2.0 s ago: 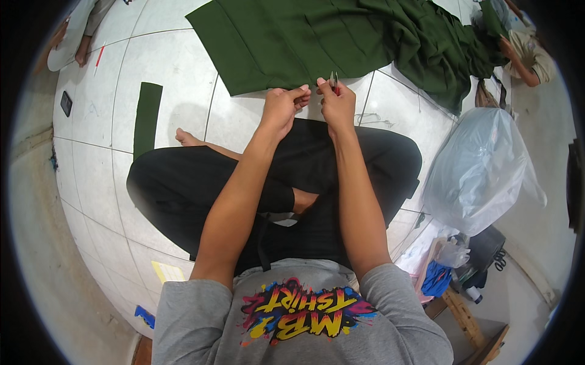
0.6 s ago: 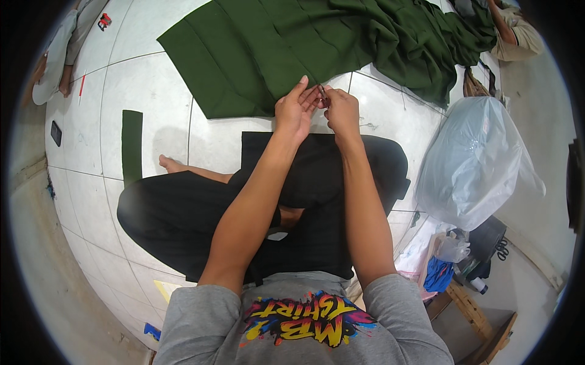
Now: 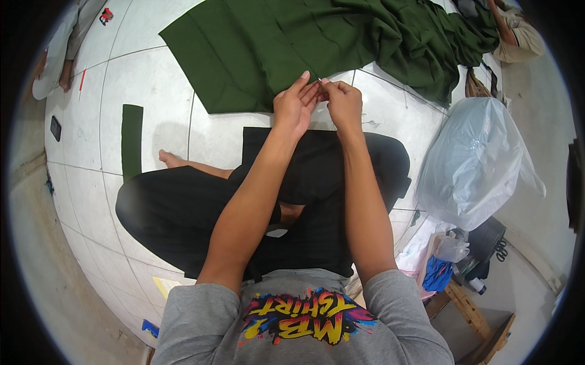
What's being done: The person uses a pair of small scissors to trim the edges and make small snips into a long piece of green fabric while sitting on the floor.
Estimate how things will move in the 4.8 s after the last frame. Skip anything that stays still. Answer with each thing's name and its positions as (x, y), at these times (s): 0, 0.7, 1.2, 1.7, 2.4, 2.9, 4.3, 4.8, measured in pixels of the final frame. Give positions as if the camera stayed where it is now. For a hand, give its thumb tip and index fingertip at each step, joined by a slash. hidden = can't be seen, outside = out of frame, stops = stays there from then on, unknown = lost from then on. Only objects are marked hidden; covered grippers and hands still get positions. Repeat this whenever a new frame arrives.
long green fabric: (326, 38) (326, 39) (327, 38) (327, 39) (329, 37) (327, 35) (317, 28) (287, 42)
small metal scissors: (322, 87) (322, 86) (325, 89) (321, 87) (337, 77) (337, 77) (310, 51) outside
left hand: (306, 75)/(309, 75) (307, 75)/(309, 77) (307, 75)/(309, 76) (307, 76)/(309, 76) (305, 75)/(309, 76) (306, 79)/(309, 85) (198, 74)/(192, 68) (178, 26)/(173, 24)
right hand: (326, 81)/(323, 95) (326, 80)/(322, 94) (326, 80)/(320, 94) (325, 80)/(321, 93) (321, 74)/(321, 83) (323, 76)/(321, 87) (302, 56)/(309, 56) outside

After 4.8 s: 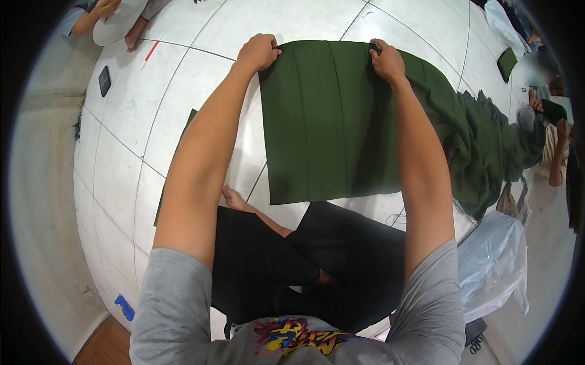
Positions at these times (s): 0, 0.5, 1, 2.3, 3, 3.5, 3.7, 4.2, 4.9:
long green fabric: (375, 119) (428, 88) (413, 123) (409, 131) (408, 138) (407, 137) (407, 137) (408, 135) (411, 129)
small metal scissors: (377, 48) (490, 43) (411, 150) (372, 172) (350, 182) (349, 185) (349, 184) (372, 176) (380, 173)
left hand: (278, 51)/(272, 45) outside (292, 159)/(287, 152) (337, 169)/(338, 166) (340, 167)/(341, 167) (340, 169)/(343, 169) (341, 170)/(344, 170) (337, 171)/(339, 171) (345, 157)/(352, 166)
right hand: (373, 51)/(377, 46) (466, 30)/(467, 30) (399, 149)/(403, 149) (360, 168)/(355, 170) (354, 175)/(344, 181) (354, 174)/(345, 184) (354, 174)/(345, 183) (362, 167)/(354, 172) (369, 164)/(365, 162)

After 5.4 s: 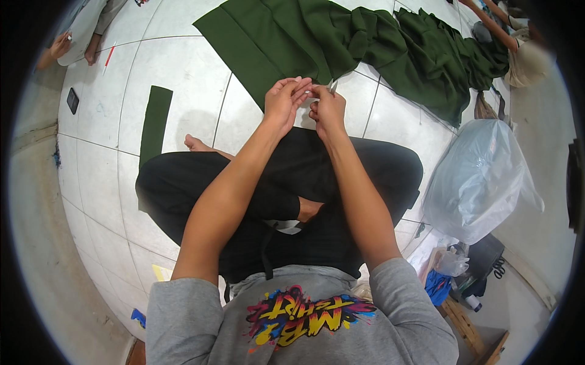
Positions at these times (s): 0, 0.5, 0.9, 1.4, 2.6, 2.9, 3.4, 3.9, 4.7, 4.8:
long green fabric: (343, 42) (351, 40) (351, 40) (349, 39) (348, 41) (351, 37) (358, 40) stops
small metal scissors: (333, 89) (332, 83) (332, 93) (318, 93) (340, 81) (347, 79) (358, 80) (342, 85) (359, 80) (358, 76)
left hand: (298, 80)/(298, 79) (303, 76)/(320, 93) (299, 77)/(307, 81) (301, 77)/(309, 84) (294, 78)/(300, 84) (290, 79)/(294, 84) (323, 66)/(324, 67) stops
right hand: (317, 86)/(313, 89) (317, 76)/(319, 83) (331, 85)/(320, 91) (319, 87)/(313, 93) (327, 74)/(327, 81) (337, 72)/(337, 77) (345, 74)/(338, 78) (341, 77)/(333, 86) (345, 74)/(338, 85) (342, 69)/(338, 78)

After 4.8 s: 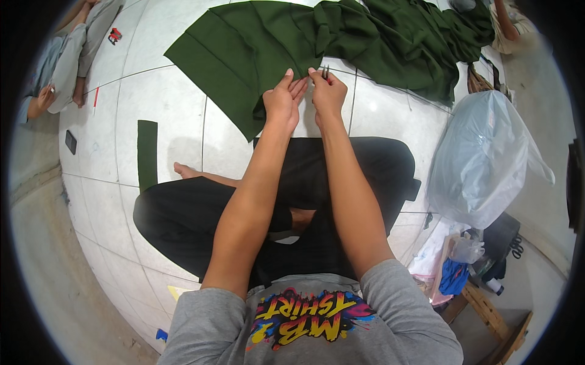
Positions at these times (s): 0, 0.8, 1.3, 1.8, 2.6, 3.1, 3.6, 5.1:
long green fabric: (318, 38) (318, 35) (319, 36) (291, 43) (300, 37) (302, 29) (310, 28) (307, 37)
small metal scissors: (325, 75) (325, 66) (342, 67) outside (345, 46) (347, 58) (340, 95) (340, 95)
left hand: (291, 72)/(296, 73) (264, 113)/(241, 105) (216, 119)/(209, 115) (130, 31)/(113, 37) (238, 114)/(214, 79) (231, 113)/(204, 115) (237, 112)/(235, 107) (252, 110)/(249, 100)
right hand: (312, 70)/(310, 79) (314, 64)/(313, 69) (337, 65)/(331, 69) outside (327, 50)/(352, 37) (341, 67)/(348, 64) (266, 106)/(270, 125) (262, 112)/(266, 108)

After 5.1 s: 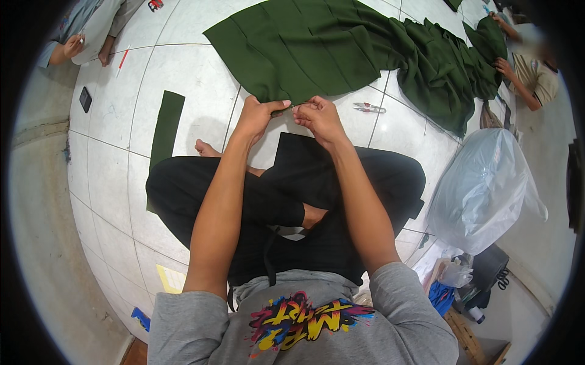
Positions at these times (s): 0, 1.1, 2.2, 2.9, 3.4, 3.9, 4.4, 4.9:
left hand: (288, 104)/(286, 95) (276, 95)/(275, 91) (309, 99)/(311, 101) (310, 96)/(312, 98) (310, 97)/(313, 99) (311, 97)/(312, 98) stops
right hand: (296, 108)/(300, 106) (332, 152)/(333, 147) (325, 91)/(323, 95) (321, 101)/(323, 97) (323, 101)/(324, 98) (321, 104)/(324, 103) (324, 105)/(325, 103) (327, 103)/(328, 103)

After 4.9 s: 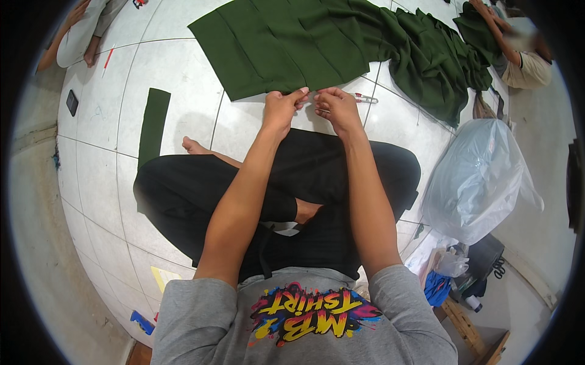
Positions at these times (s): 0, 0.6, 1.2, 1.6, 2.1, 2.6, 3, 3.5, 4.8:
small metal scissors: (364, 99) (364, 99) (364, 99) (364, 99) (352, 103) (316, 97) (314, 96) (312, 96) (332, 88)
right hand: (318, 94)/(318, 94) (318, 85)/(315, 91) (311, 91)/(315, 89) (312, 94)/(315, 91) (353, 106)/(356, 102) (319, 94)/(309, 100) (315, 94)/(311, 101) (313, 92)/(312, 101) (310, 94)/(312, 93)

